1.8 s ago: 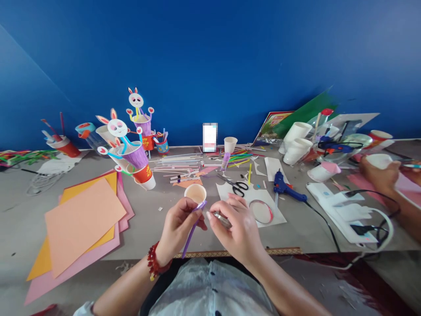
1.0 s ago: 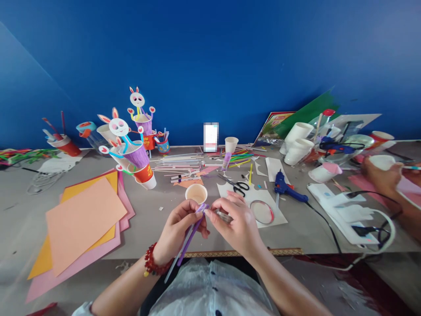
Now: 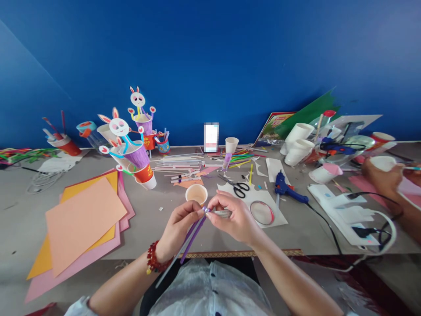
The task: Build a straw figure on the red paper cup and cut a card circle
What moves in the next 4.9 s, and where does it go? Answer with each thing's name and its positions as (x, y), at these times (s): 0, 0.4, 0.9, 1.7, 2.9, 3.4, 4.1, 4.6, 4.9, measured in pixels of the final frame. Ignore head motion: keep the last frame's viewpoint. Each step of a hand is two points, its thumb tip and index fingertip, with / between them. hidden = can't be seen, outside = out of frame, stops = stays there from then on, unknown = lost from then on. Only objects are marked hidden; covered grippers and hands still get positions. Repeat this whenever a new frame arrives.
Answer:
left hand: (203, 210)/(201, 218) (206, 219)/(201, 223) (203, 214)/(204, 219) (202, 218)/(200, 219) (197, 219)/(201, 207) (203, 221)/(202, 211) (204, 214)/(203, 215) (201, 213)/(201, 214) (202, 212)/(203, 208)

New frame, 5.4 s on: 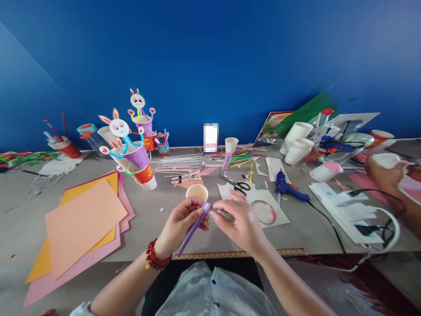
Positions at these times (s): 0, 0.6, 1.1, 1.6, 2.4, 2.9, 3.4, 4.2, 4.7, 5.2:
bundle of purple and pale blue straws: (196, 224) (203, 214) (207, 211) (198, 225) (196, 226) (198, 228) (199, 230) (201, 220) (201, 211) (201, 214)
small clear tape roll: (223, 214) (223, 215) (220, 214) (218, 212) (219, 212) (217, 214) (218, 215) (219, 215) (213, 213) (215, 215)
left hand: (204, 209)/(205, 206) (206, 217)/(209, 210) (208, 212)/(209, 210) (202, 207)/(204, 211) (205, 212)/(205, 210) (202, 211)/(202, 211) (202, 210)/(204, 210) (209, 226)/(206, 210) (200, 212)/(205, 208) (199, 214)/(205, 211)

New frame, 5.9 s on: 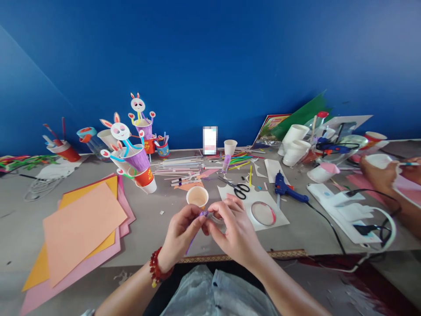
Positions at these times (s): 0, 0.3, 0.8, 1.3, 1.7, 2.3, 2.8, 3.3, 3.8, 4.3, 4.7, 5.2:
bundle of purple and pale blue straws: (197, 226) (198, 230) (198, 241) (197, 236) (178, 219) (187, 215) (197, 223) (196, 223) (191, 227) (205, 224) (210, 233) (210, 233)
small clear tape roll: (214, 218) (215, 218) (219, 227) (215, 225) (198, 201) (202, 195) (210, 200) (210, 202) (208, 204) (214, 208) (211, 208) (213, 211)
black-handled scissors: (237, 188) (237, 188) (237, 188) (237, 189) (240, 186) (218, 238) (211, 233) (210, 231) (237, 206) (233, 199) stops
left hand: (205, 216)/(205, 219) (204, 216)/(205, 219) (202, 221)/(206, 230) (199, 216)/(203, 224) (181, 197)/(187, 201) (184, 197)/(190, 199) (191, 203)/(195, 210) (191, 202)/(195, 209) (188, 209)/(194, 214) (204, 229)/(210, 223) (209, 238)/(218, 235) (210, 238)/(218, 234)
right hand: (210, 219)/(209, 215) (210, 221)/(210, 215) (210, 230)/(214, 224) (245, 193)/(243, 189) (247, 191)/(246, 189) (228, 260)/(221, 252) (213, 245)/(212, 242) (205, 241)/(212, 239) (235, 209)/(244, 213) (230, 209)/(227, 197) (221, 219)/(218, 211) (220, 219)/(220, 216)

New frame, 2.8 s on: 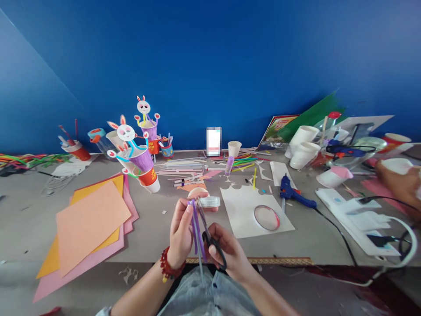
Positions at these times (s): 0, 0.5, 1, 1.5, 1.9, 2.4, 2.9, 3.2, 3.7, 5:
bundle of purple and pale blue straws: (195, 225) (195, 224) (190, 228) (203, 226) (209, 235) (208, 235) (199, 242) (198, 240) (198, 234) (199, 237)
small clear tape roll: (209, 202) (209, 204) (206, 206) (212, 210) (210, 209) (212, 212) (215, 216) (216, 218) (249, 185) (240, 177)
black-handled scissors: (209, 235) (207, 233) (238, 209) (232, 202) stops
left hand: (191, 204)/(195, 211) (191, 203)/(194, 210) (187, 210)/(192, 216) (202, 230)/(208, 225) (207, 240)/(216, 237) (208, 240)/(216, 237) (200, 225)/(206, 230) (198, 225)/(206, 232) (200, 218)/(207, 223) (209, 225)/(207, 219)
right hand: (211, 247)/(210, 244) (204, 243)/(211, 241) (237, 212)/(246, 216) (230, 212)/(228, 200) (220, 221)/(217, 213) (219, 222)/(219, 218) (220, 225)/(222, 223) (227, 221)/(220, 220) (251, 192)/(250, 189) (212, 221)/(211, 222)

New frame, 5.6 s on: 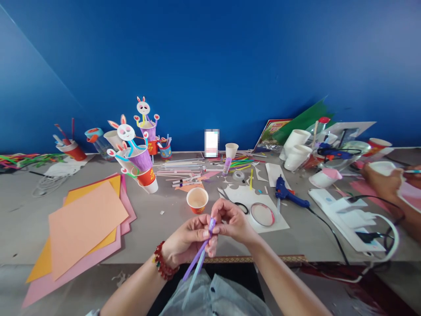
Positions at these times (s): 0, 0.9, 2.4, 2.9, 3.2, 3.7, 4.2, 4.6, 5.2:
bundle of purple and pale blue straws: (205, 241) (202, 228) (187, 232) (181, 236) (186, 241) (195, 228) (203, 227) (203, 232) (204, 233)
black-handled scissors: (232, 205) (231, 206) (217, 238) (215, 242) (242, 215) (238, 210) stops
left hand: (210, 234)/(213, 231) (214, 221)/(213, 223) (199, 228)/(203, 232) (191, 234)/(193, 235) (196, 227)/(197, 221) (204, 210)/(199, 209) (206, 209)/(202, 208) (201, 215)/(198, 218) (201, 224)/(201, 220)
right hand: (211, 231)/(215, 218) (236, 210)/(240, 207) (217, 257)/(229, 249) (212, 253)/(227, 250) (238, 220)/(249, 223) (245, 218)/(248, 210) (202, 223)/(204, 228) (201, 226)/(205, 231) (203, 229)/(207, 235)

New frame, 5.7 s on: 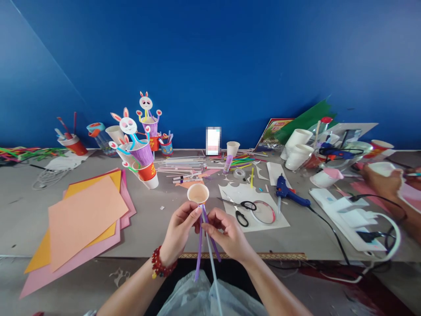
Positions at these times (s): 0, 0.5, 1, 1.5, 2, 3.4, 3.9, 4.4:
bundle of purple and pale blue straws: (203, 226) (195, 221) (194, 215) (195, 216) (197, 224) (200, 219) (196, 218) (200, 221)
left hand: (200, 208)/(202, 213) (191, 206)/(192, 208) (198, 214)/(199, 214) (202, 218)/(203, 213) (200, 212)/(201, 217) (203, 213)/(206, 215) (195, 208)/(199, 209) (202, 210)/(206, 208)
right hand: (202, 224)/(207, 229) (202, 235)/(204, 228) (208, 240)/(204, 228) (210, 230)/(206, 225) (211, 230)/(208, 227) (216, 229)/(208, 225) (211, 227)/(208, 227) (209, 229)/(207, 221)

